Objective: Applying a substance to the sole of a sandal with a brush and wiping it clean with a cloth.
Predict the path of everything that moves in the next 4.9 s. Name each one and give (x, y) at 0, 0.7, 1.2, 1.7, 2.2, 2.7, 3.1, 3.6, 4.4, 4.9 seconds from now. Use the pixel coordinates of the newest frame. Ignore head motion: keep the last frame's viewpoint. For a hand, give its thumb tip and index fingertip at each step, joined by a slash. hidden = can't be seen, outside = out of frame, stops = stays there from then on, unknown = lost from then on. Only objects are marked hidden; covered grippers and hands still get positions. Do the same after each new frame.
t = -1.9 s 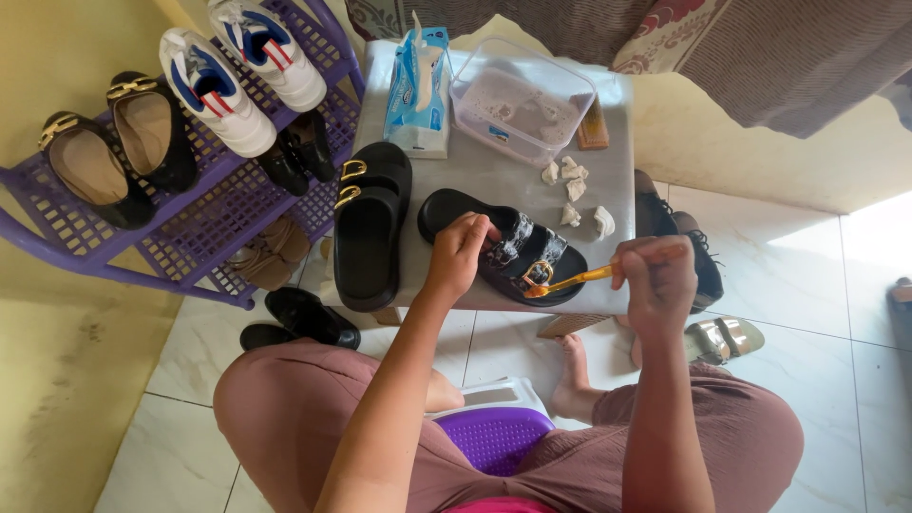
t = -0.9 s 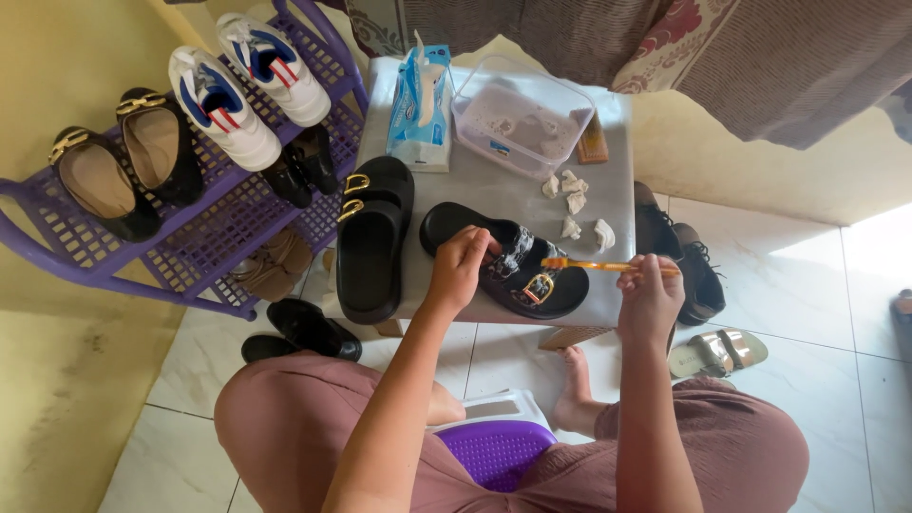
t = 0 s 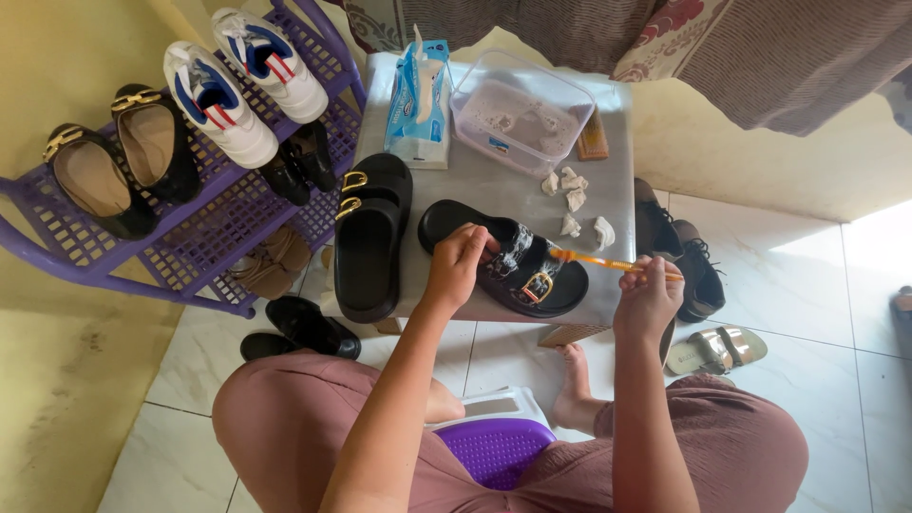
orange toothbrush: (616, 265) (618, 265) (624, 263) (621, 261) (617, 267) (581, 251) (588, 250) (586, 246) (581, 240) (579, 241)
right hand: (657, 259)/(660, 262) (662, 260)/(666, 264) (669, 262)/(673, 264) (665, 258)/(670, 261) (662, 256)/(665, 258) (626, 242)/(631, 241) (635, 246)/(637, 245) (631, 241)/(633, 243) (621, 226)/(630, 227) (621, 223)/(630, 224)

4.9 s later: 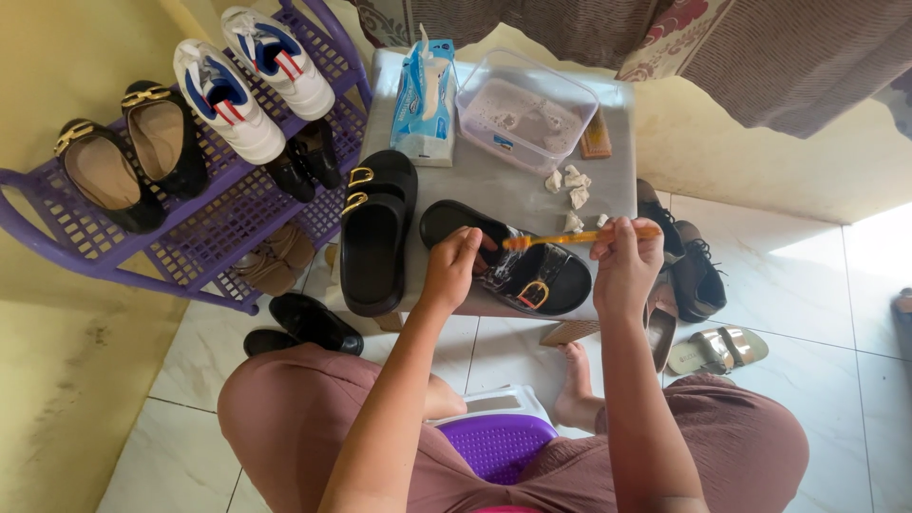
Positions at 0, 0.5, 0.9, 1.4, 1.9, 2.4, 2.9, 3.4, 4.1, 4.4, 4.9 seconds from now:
orange toothbrush: (581, 238) (583, 246) (596, 252) (602, 255) (597, 257) (589, 257) (580, 262) (573, 264) (584, 255) (577, 258) (587, 266)
right hand: (624, 220)/(632, 221) (628, 234)/(636, 233) (642, 246)/(647, 247) (644, 247)/(648, 246) (639, 246)/(645, 246) (631, 249)/(637, 249) (620, 248)/(629, 249) (611, 251)/(620, 253) (625, 250)/(634, 254) (616, 249)/(625, 253) (627, 253)/(634, 254)

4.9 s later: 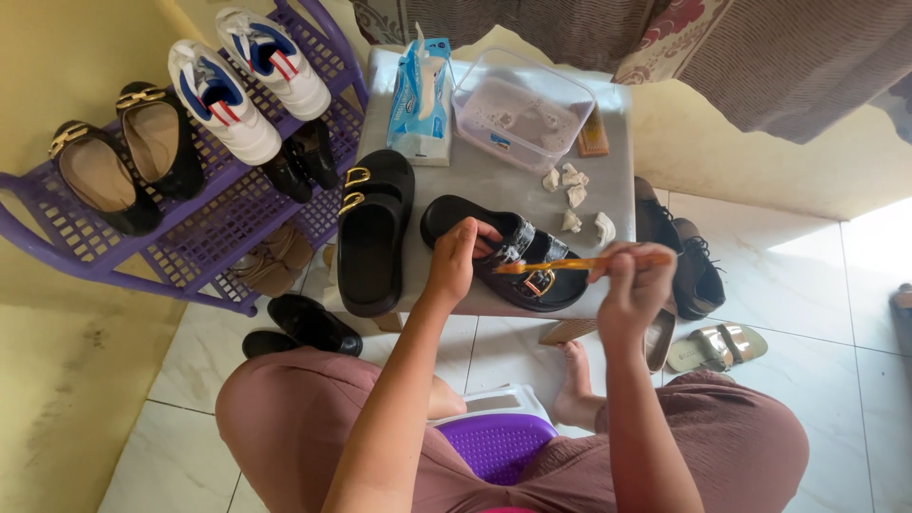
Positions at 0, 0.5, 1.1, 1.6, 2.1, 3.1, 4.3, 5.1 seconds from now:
orange toothbrush: (583, 264) (594, 261) (612, 223) (605, 240) (596, 235) stops
crumpled white wipe: (606, 227) (606, 227) (606, 227) (606, 227) (585, 217) (560, 243) (593, 244) (545, 254)
left hand: (469, 221)/(497, 238) (470, 220)/(498, 238) (471, 220)/(496, 238) (473, 221)/(495, 239) (480, 226)/(501, 239) (501, 223)/(502, 221) stops
right hand: (625, 251)/(632, 251) (639, 247)/(643, 249) (643, 247)/(638, 247) (613, 250)/(621, 247) (591, 222)/(586, 212) (571, 243)/(554, 238) (605, 249)/(588, 236) (545, 253)/(549, 244)

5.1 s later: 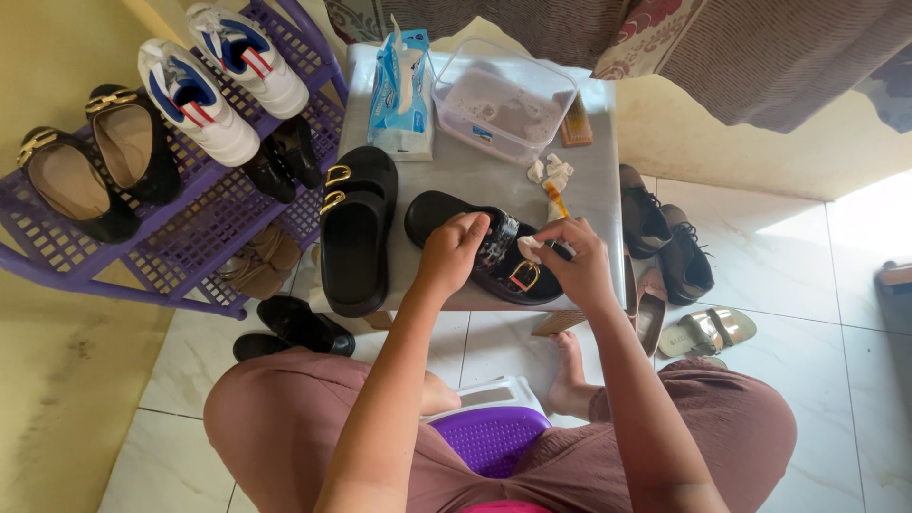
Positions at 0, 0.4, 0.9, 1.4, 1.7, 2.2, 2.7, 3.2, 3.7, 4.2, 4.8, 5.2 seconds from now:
crumpled white wipe: (530, 248) (524, 251) (535, 256) (549, 269) (558, 262) (533, 265) (503, 294) (527, 269) (549, 259) (547, 265) (535, 256) (510, 265)
right hand: (531, 247)/(534, 238) (540, 253)/(531, 249) (550, 259)/(544, 258) (564, 277)/(561, 275) (574, 272)/(568, 265) (529, 282)/(542, 269) (512, 294)/(513, 299) (533, 278)/(536, 278) (552, 271)/(556, 268) (551, 271)/(548, 278) (543, 260)/(543, 264) (512, 264)/(517, 264)

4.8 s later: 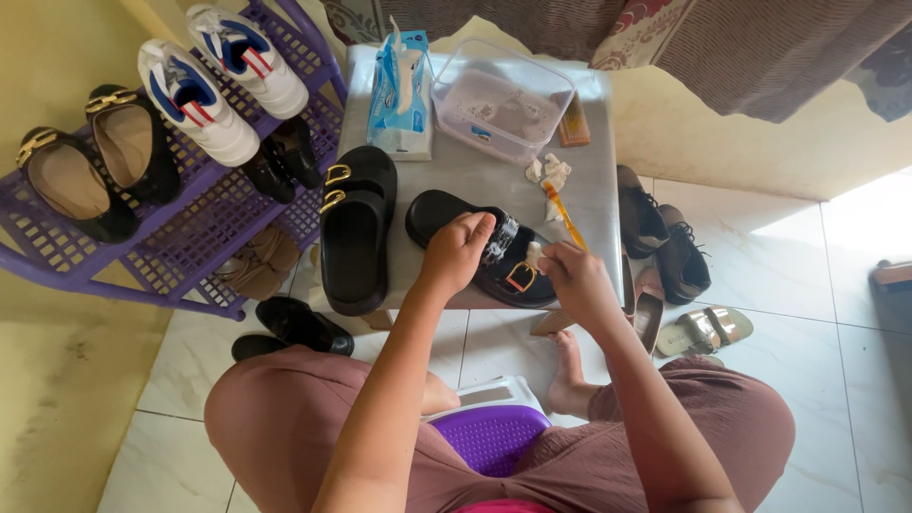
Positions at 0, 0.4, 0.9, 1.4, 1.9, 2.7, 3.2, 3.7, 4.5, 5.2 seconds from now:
crumpled white wipe: (534, 254) (509, 262) (519, 251) (511, 210) (507, 218) (519, 202) (503, 205) (516, 228) (520, 194) (493, 241)
left hand: (493, 214)/(491, 215) (486, 210)/(488, 216) (484, 210)/(486, 217) (479, 205)/(483, 211) (485, 206)/(487, 212) (480, 202)/(483, 213) (483, 204)/(484, 212) (480, 204)/(486, 215) (475, 197)/(488, 214) (450, 195)/(493, 212)
right hand: (542, 257)/(542, 262) (512, 261)/(517, 262) (532, 249)/(531, 253) (524, 209)/(515, 194) (518, 210)/(499, 211) (531, 202)/(519, 189) (511, 214)/(511, 205) (520, 235)/(522, 227) (528, 198)/(526, 191) (501, 252)/(499, 248)

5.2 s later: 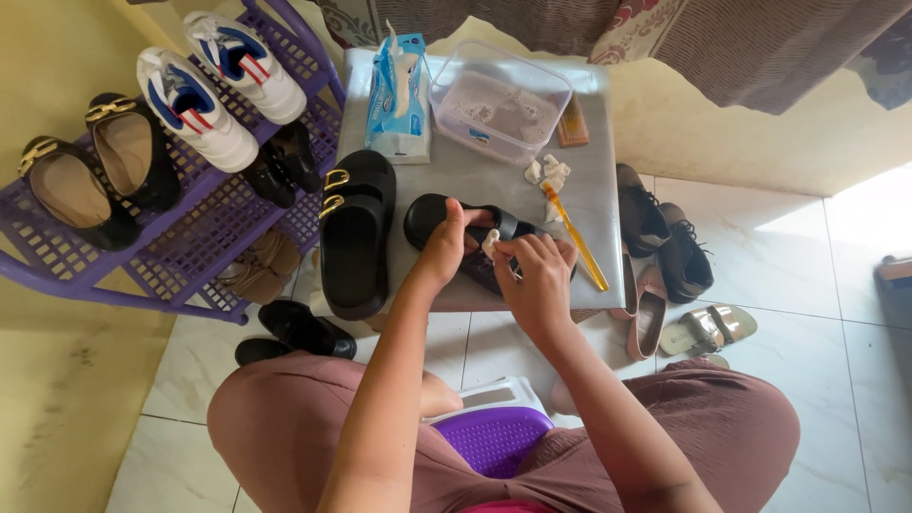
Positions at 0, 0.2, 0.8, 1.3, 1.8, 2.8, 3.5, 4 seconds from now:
crumpled white wipe: (492, 244) (487, 244) (473, 252) (478, 251) (491, 255) (505, 242) (493, 259) (511, 248)
left hand: (448, 198)/(491, 214) (447, 199)/(493, 216) (467, 258)/(476, 252) (452, 274)/(462, 213) (460, 273)/(484, 237) (464, 270)/(485, 239) (463, 265)/(482, 243) (463, 263)/(480, 243)
right hand: (500, 254)/(497, 251) (496, 255)/(493, 255) (476, 261)/(481, 262) (484, 260)/(487, 263) (499, 261)/(498, 261) (512, 242)/(515, 243) (499, 265)/(498, 277) (521, 255)/(522, 263)

